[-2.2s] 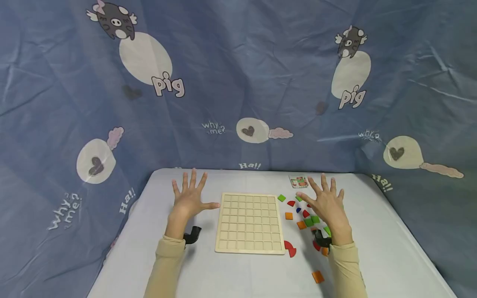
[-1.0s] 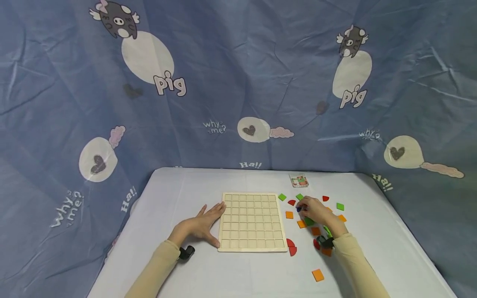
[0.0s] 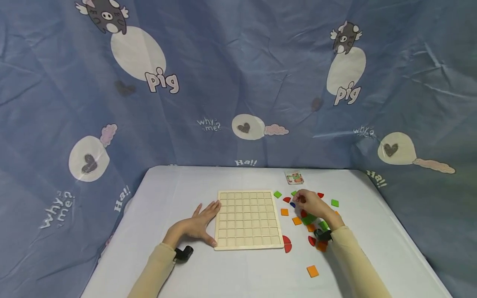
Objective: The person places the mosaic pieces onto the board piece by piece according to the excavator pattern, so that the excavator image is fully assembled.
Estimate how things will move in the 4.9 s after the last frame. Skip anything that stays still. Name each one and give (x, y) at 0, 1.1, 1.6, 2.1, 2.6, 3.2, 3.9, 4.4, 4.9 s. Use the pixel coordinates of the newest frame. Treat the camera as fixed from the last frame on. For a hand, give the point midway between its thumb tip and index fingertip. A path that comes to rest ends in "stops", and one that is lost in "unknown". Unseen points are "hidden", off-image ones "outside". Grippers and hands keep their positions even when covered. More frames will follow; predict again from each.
small blue semicircle tile: (293, 204) (292, 204) (287, 204) (272, 205) stops
right hand: (290, 203) (286, 206) (281, 206) (265, 208) (265, 209) (264, 209) (278, 208) (279, 213) (276, 213)

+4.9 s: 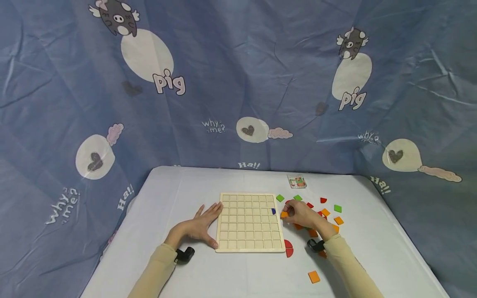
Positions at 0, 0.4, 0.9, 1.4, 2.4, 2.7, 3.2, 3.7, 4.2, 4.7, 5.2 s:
orange square tile: (284, 215) (278, 215) (273, 218) stops
green square tile: (280, 198) (280, 198) (280, 198) (280, 198) (280, 198) (280, 198) (279, 198) (280, 197) (279, 198) (268, 210) (264, 211)
right hand: (279, 216) (273, 216) (269, 219) (268, 219) (267, 219) (274, 202) (275, 198) (276, 200) (274, 201) (263, 210) (260, 212)

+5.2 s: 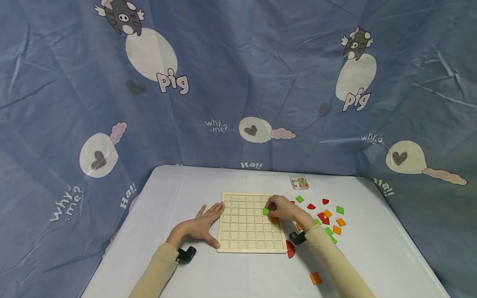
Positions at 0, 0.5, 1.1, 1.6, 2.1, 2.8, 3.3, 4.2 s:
green square tile: (300, 199) (300, 199) (300, 199) (300, 199) (299, 199) (284, 204) (267, 218) (266, 219)
right hand: (262, 212) (261, 213) (281, 199) (294, 201) (295, 201) (279, 205) (262, 219) (263, 219)

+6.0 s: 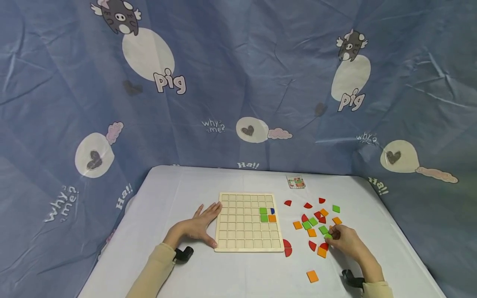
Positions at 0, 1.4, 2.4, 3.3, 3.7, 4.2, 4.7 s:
green square tile: (328, 237) (255, 218) stops
green square tile: (323, 230) (323, 230) (323, 230) (322, 228) (322, 227) (319, 225) (288, 215)
right hand: (322, 237) (249, 219) (251, 218) (313, 224) (317, 228) (313, 226) (283, 217)

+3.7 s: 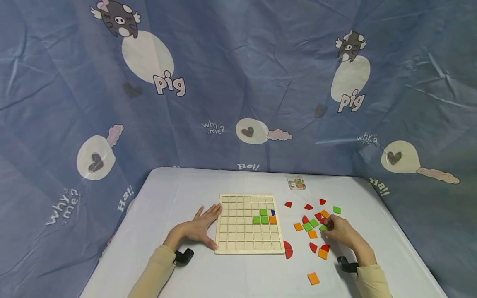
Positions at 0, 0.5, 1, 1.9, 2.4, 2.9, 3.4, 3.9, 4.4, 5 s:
green square tile: (323, 228) (319, 226) (289, 217) (248, 219) stops
green square tile: (314, 223) (314, 223) (314, 223) (314, 223) (314, 223) (314, 223) (314, 222) (314, 222) (314, 222) (283, 209)
right hand: (318, 230) (314, 228) (283, 218) (243, 220) (242, 221) (260, 216) (300, 218) (307, 222) (309, 223) (276, 210)

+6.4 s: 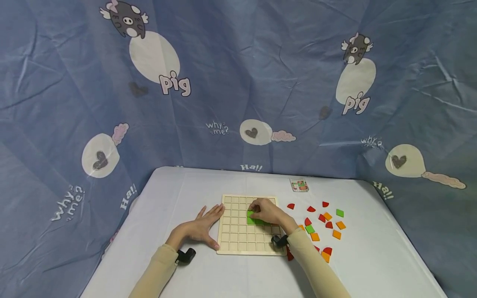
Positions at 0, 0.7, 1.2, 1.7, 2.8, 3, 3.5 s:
red quarter-circle tile: (291, 206) (291, 206) (291, 206) (291, 205) (282, 206) (271, 209) (258, 213)
right hand: (244, 214) (245, 213) (261, 206) (287, 206) (276, 207) (265, 210) (253, 213)

